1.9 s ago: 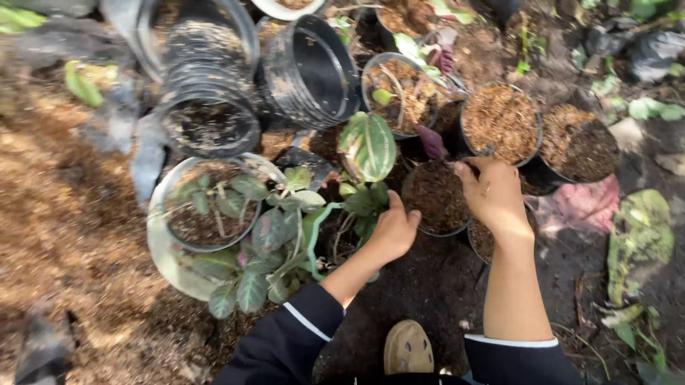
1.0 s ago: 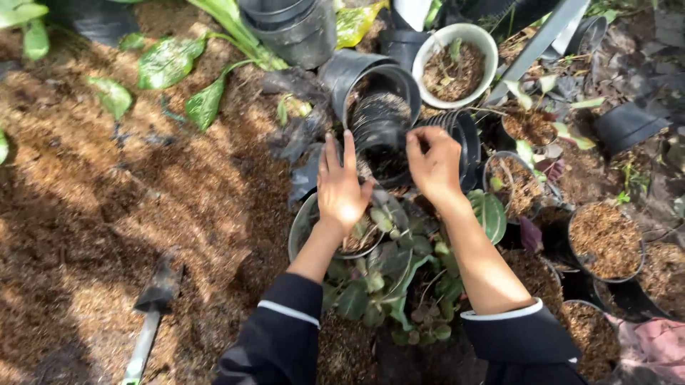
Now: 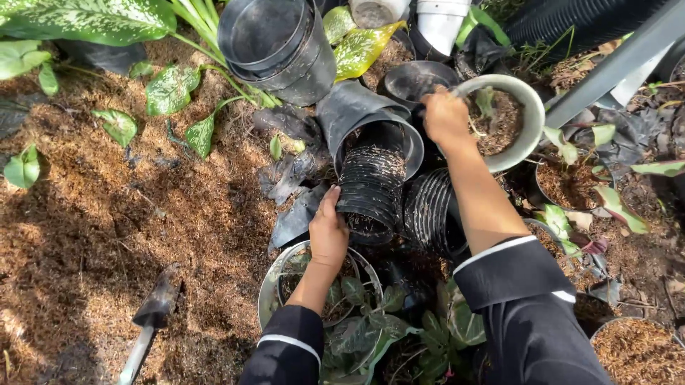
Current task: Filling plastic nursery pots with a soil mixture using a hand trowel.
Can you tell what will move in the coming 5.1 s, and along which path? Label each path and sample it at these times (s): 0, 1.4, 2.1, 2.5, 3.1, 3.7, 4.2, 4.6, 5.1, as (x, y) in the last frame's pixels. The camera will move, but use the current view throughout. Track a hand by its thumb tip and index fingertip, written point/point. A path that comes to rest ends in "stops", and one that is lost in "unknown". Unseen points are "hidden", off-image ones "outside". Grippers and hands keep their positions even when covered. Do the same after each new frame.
hand trowel with green-tipped grey handle: (151, 319) (215, 283) (162, 257) (185, 273) (216, 248) (205, 259) (155, 331) (129, 318) (173, 346)
small black nursery pot: (417, 88) (224, 321) (217, 317) (228, 317) (235, 314) (231, 310) (258, 314) (267, 300) (276, 282)
left hand: (334, 214)/(336, 187) (224, 310)/(220, 313) (170, 291)/(154, 271) (176, 307)/(186, 270) (204, 278)/(224, 247) (191, 296)/(207, 264) (137, 353)/(163, 326) (93, 366)/(119, 321) (168, 373)/(183, 342)
right hand: (428, 109)/(425, 98) (253, 335)/(260, 280) (248, 332)/(260, 272) (254, 328)/(275, 261) (252, 321)/(281, 255) (245, 321)/(277, 256) (265, 334)/(288, 311) (294, 325)/(305, 299) (280, 295)/(278, 282)

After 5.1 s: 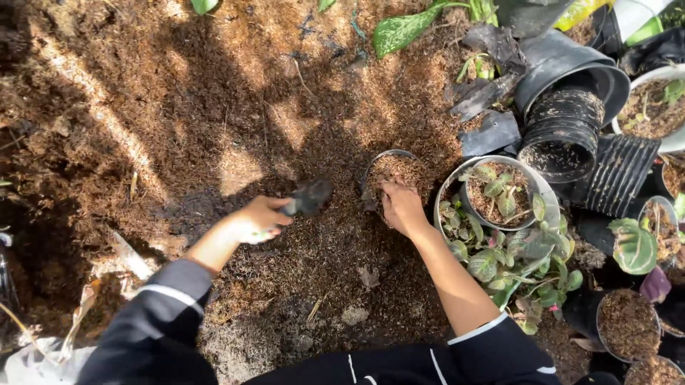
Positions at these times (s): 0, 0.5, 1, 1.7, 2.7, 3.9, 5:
hand trowel with green-tipped grey handle: (302, 201) (282, 163) (304, 146) (355, 132) (361, 135) (273, 183) (223, 230)
small black nursery pot: (394, 182) (392, 177) (394, 170) (401, 184) (339, 189) stops
left hand: (289, 224)/(297, 204) (283, 184)/(279, 179) (312, 164)/(302, 145) (310, 169)/(336, 142) (327, 176)/(338, 141) (276, 222)/(275, 192) (145, 251)/(109, 244)
right hand: (385, 197)/(382, 186) (384, 192)/(384, 178) (384, 191)/(381, 182) (433, 178)/(428, 171) (370, 189)/(375, 161) (313, 205)/(310, 185) (225, 218)/(215, 175)

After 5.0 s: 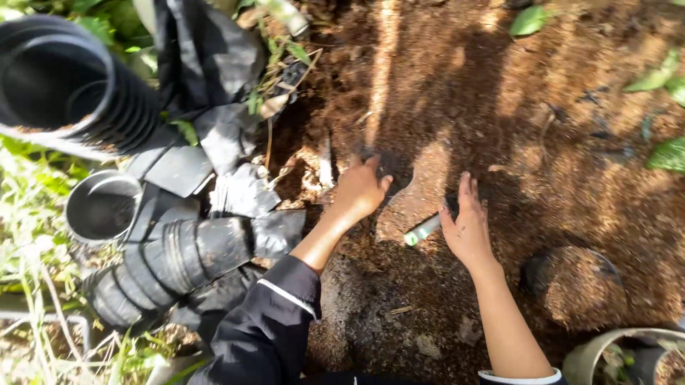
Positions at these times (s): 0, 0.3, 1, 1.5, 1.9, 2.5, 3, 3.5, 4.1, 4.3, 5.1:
small black nursery pot: (134, 289) (134, 289) (134, 289) (195, 256) (369, 158) (459, 179) (369, 123) (346, 103) (472, 208) (463, 195) (449, 219)
stack of black nursery pots: (198, 255) (198, 255) (198, 255) (217, 256) (361, 190) (460, 202) (408, 108) (411, 94) (434, 110) stops
black nursery pot with drainage holes: (107, 297) (107, 297) (107, 297) (157, 272) (366, 151) (467, 174) (360, 125) (331, 102) (468, 175) (399, 127) (365, 126)
black nursery pot with dusty base: hidden hidden hidden hidden hidden hidden hidden hidden hidden (470, 192) (457, 218)
left hand: (389, 178)/(374, 155) (323, 161)/(310, 146) (132, 203)/(97, 206) (157, 231)/(146, 229) (416, 195)/(409, 133) (511, 216)/(505, 203) (366, 130)/(363, 134) (357, 97)/(356, 111) (477, 166)/(465, 168) (415, 131)/(402, 140) (430, 192)/(428, 190)
right hand: (443, 205)/(467, 172) (403, 201)/(411, 174) (279, 239)/(281, 195) (232, 288)/(224, 222) (370, 208)/(399, 189) (446, 229)/(502, 221) (410, 167)/(435, 128) (429, 189)/(442, 169) (465, 225)/(507, 198) (484, 212)/(501, 198) (511, 214)/(499, 197)

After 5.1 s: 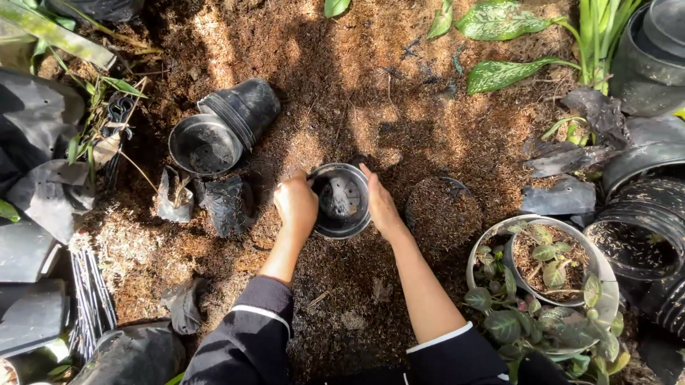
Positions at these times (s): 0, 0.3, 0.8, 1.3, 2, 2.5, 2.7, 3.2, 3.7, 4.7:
hand trowel with green-tipped grey handle: (309, 208) (309, 208) (309, 208) (309, 208) (309, 208) (379, 197) (376, 200) (395, 203) (417, 189) (461, 73)
small black nursery pot: (338, 200) (330, 193) (310, 178) (322, 153) (512, 145) (499, 263) (471, 253) (578, 242) (547, 218) (473, 149)
black nursery pot with dusty base: (338, 198) (332, 191) (310, 174) (178, 139) (243, 154) stops
left hand: (306, 184)/(304, 183) (297, 179)/(293, 180) (271, 175)/(267, 178) (234, 170)/(213, 169) (441, 229)/(429, 219) (370, 221)/(349, 214) (349, 229)/(340, 225) (373, 226)/(374, 211) (404, 209)/(400, 193) (387, 128)/(410, 101)
right hand: (374, 176)/(365, 165) (368, 171)/(353, 166) (348, 175)/(340, 164) (333, 183)/(353, 151) (524, 193)/(554, 176) (555, 261)/(553, 247) (514, 261)/(516, 247) (620, 279)/(634, 267) (580, 257)/(592, 252) (505, 159)/(516, 150)

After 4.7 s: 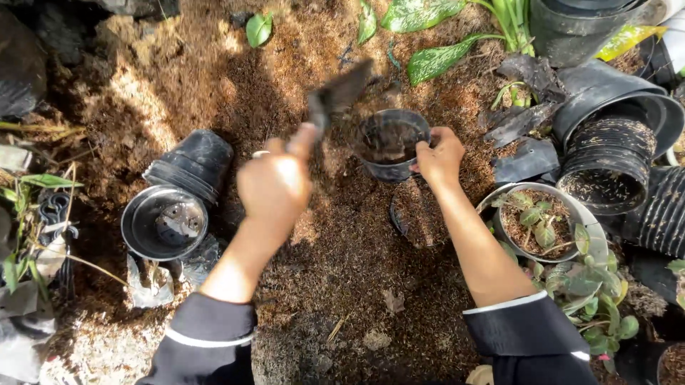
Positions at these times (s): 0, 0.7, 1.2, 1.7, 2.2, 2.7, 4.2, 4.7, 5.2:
hand trowel with green-tipped grey handle: (326, 102) (325, 176) (315, 148) (325, 179) (258, 226) (284, 244) (317, 200) (316, 217) (314, 235)
small black nursery pot: (393, 143) (381, 190) (353, 213) (360, 203) (356, 243) (361, 262) (350, 241) (360, 251) (347, 252)
left hand: (299, 158)/(310, 127) (336, 191)/(326, 178) (312, 171)/(307, 154) (281, 198)/(303, 187) (245, 216)/(238, 210) (269, 242)/(261, 236) (295, 213)/(302, 204) (329, 241)/(317, 253) (307, 240)/(295, 231)
right hand: (423, 144)/(430, 132) (415, 207)/(420, 191) (387, 223)/(393, 206) (390, 214)/(398, 198) (385, 254)/(390, 237) (383, 276)/(401, 250) (378, 244)/(381, 232) (379, 251)/(387, 241) (375, 258)/(386, 240)

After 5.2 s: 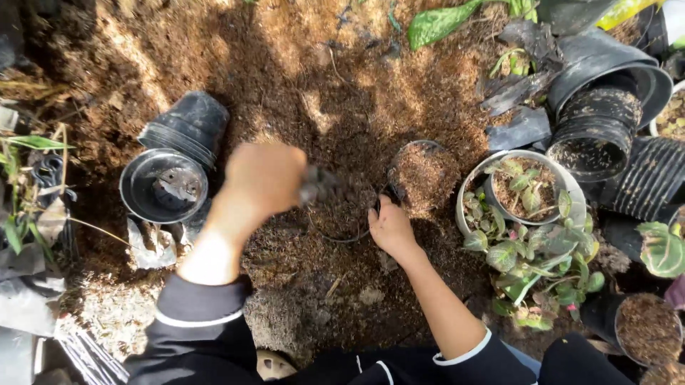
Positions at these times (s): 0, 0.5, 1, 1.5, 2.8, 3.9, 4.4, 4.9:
hand trowel with green-tipped grey handle: (312, 184) (297, 180) (326, 177) (309, 152) (309, 128) stops
small black nursery pot: (424, 176) (424, 176) (424, 176) (424, 176) (413, 158) outside outside outside
small black nursery pot: (342, 207) (345, 200) (345, 200) (345, 203) (339, 171) (630, 159) (634, 173) outside
left hand: (304, 192)/(291, 183) (286, 180)/(275, 176) (322, 186)/(321, 176) (273, 169)/(283, 152) (310, 174)/(310, 172) (565, 145)/(550, 161) (568, 157)/(556, 173) (628, 178)/(607, 197)
right hand: (371, 212)/(381, 195) (350, 200)/(360, 170) (338, 215)/(349, 183) (392, 190)/(383, 185) (433, 180)/(424, 186) outside outside outside

